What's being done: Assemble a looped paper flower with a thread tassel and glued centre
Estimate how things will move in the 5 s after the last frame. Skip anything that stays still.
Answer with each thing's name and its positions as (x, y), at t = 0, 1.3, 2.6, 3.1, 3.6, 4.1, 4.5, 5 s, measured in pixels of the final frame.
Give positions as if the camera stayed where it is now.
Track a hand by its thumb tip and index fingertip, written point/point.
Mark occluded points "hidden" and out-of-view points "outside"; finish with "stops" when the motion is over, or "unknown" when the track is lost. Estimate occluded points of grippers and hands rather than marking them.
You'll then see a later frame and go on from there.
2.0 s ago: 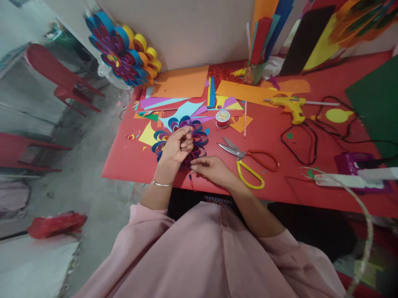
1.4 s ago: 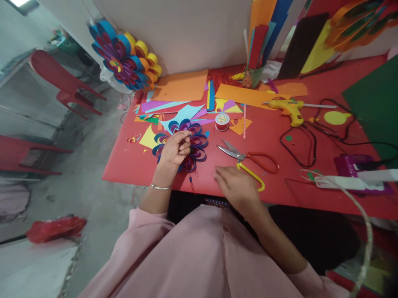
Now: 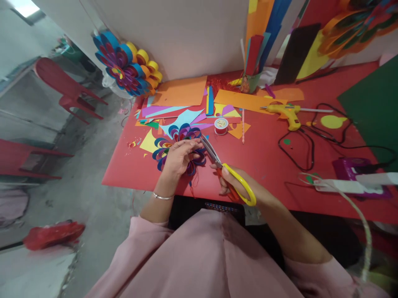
scissors with yellow and red handles: (225, 171) (264, 151) (267, 159) stops
thin red thread with tassel: (197, 164) (207, 152) (229, 176) (215, 173) (224, 170) (224, 169) (226, 171) (221, 172)
left hand: (196, 143)/(193, 144) (210, 150)/(208, 152) (237, 179)/(232, 178) (218, 163)/(214, 170) (223, 172)/(219, 177) (224, 170)/(221, 172) (227, 172)/(222, 175) (220, 165)/(216, 170)
right hand: (220, 170)/(209, 169) (250, 160)/(249, 158) (229, 170)/(217, 170) (218, 184)/(214, 183) (227, 171)/(221, 167) (227, 172)/(222, 168) (227, 173)/(222, 173) (225, 177)/(221, 178)

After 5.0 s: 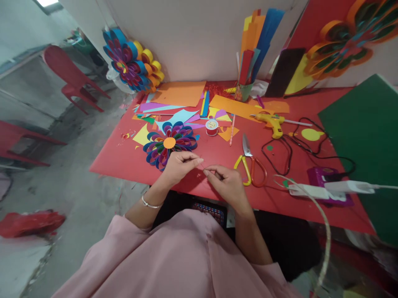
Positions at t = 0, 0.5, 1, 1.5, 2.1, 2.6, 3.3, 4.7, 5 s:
thin red thread with tassel: (203, 166) (204, 165) (207, 164) stops
left hand: (203, 160)/(200, 164) (204, 158)/(200, 163) (206, 160)/(203, 165) (209, 162)/(206, 167) (211, 163)/(208, 168) (216, 168)/(212, 165) (209, 163)/(210, 170) (211, 161)/(209, 167) (210, 161)/(207, 168)
right hand: (206, 171)/(203, 172) (206, 169)/(204, 172) (209, 167)/(206, 169) (213, 164)/(209, 164) (212, 164)/(208, 164) (213, 163)/(209, 163) (214, 164)/(210, 163) (213, 160)/(215, 167) (211, 162)/(214, 168)

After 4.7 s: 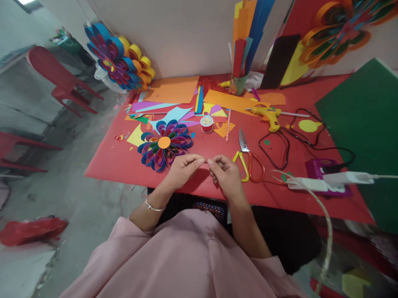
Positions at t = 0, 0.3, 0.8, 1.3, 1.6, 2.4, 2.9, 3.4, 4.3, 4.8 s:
right hand: (208, 159)/(211, 165) (206, 161)/(210, 166) (206, 161)/(210, 167) (205, 159)/(209, 163) (205, 159)/(208, 162) (204, 159)/(208, 163) (205, 162)/(204, 163) stops

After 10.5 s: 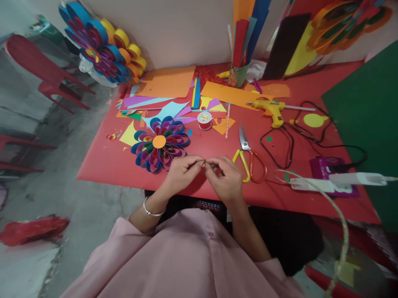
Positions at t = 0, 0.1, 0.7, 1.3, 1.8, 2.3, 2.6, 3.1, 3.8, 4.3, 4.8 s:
thin red thread with tassel: (205, 161) (205, 161) (205, 162) (204, 162) (205, 162) (203, 162) (205, 162) (204, 160) (174, 164) (157, 169) (158, 169)
left hand: (202, 163)/(205, 168) (202, 162)/(206, 167) (202, 162)/(206, 168) (201, 164)/(205, 167) (198, 160)/(203, 165) (198, 159)/(203, 163) (198, 159)/(203, 163) (198, 160)/(202, 160) (142, 151)/(146, 155) (139, 167)/(143, 171) (147, 180)/(152, 181)
right hand: (209, 164)/(205, 165) (209, 164)/(205, 165) (208, 164)/(206, 167) (207, 165)/(204, 165) (211, 163)/(207, 159) (207, 163)/(204, 166) (210, 163)/(207, 167) (209, 160)/(206, 163) (198, 156)/(201, 158) (203, 122)/(207, 121) (203, 111)/(206, 103)

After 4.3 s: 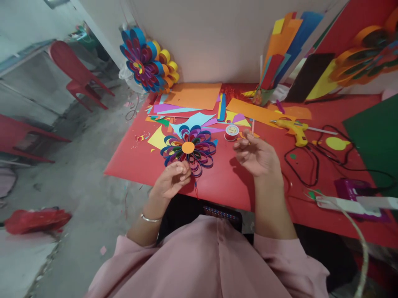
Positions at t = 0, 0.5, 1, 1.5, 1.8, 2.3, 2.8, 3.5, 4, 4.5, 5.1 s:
thin red thread with tassel: (198, 172) (201, 172) (203, 170) (207, 173) (208, 170) (207, 171) (194, 153) (188, 150) (183, 149) (188, 140) (188, 141)
left hand: (185, 169)/(185, 173) (191, 181)/(192, 183) (191, 178)/(191, 182) (200, 179)/(201, 181) (200, 177)/(201, 180) (203, 179)/(205, 181) (189, 158)/(190, 160) (182, 149)/(186, 150) (170, 122)/(167, 130) (185, 116)/(183, 117) (184, 123)/(184, 123)
right hand: (245, 135)/(245, 134) (249, 126)/(250, 120) (244, 118)/(243, 116) (248, 124)/(251, 119) (251, 122)/(252, 117) (246, 125)/(241, 113) (218, 132)/(217, 126) (192, 156)/(184, 153) (194, 164)/(188, 166) (198, 151)/(194, 151) (197, 149)/(193, 149)

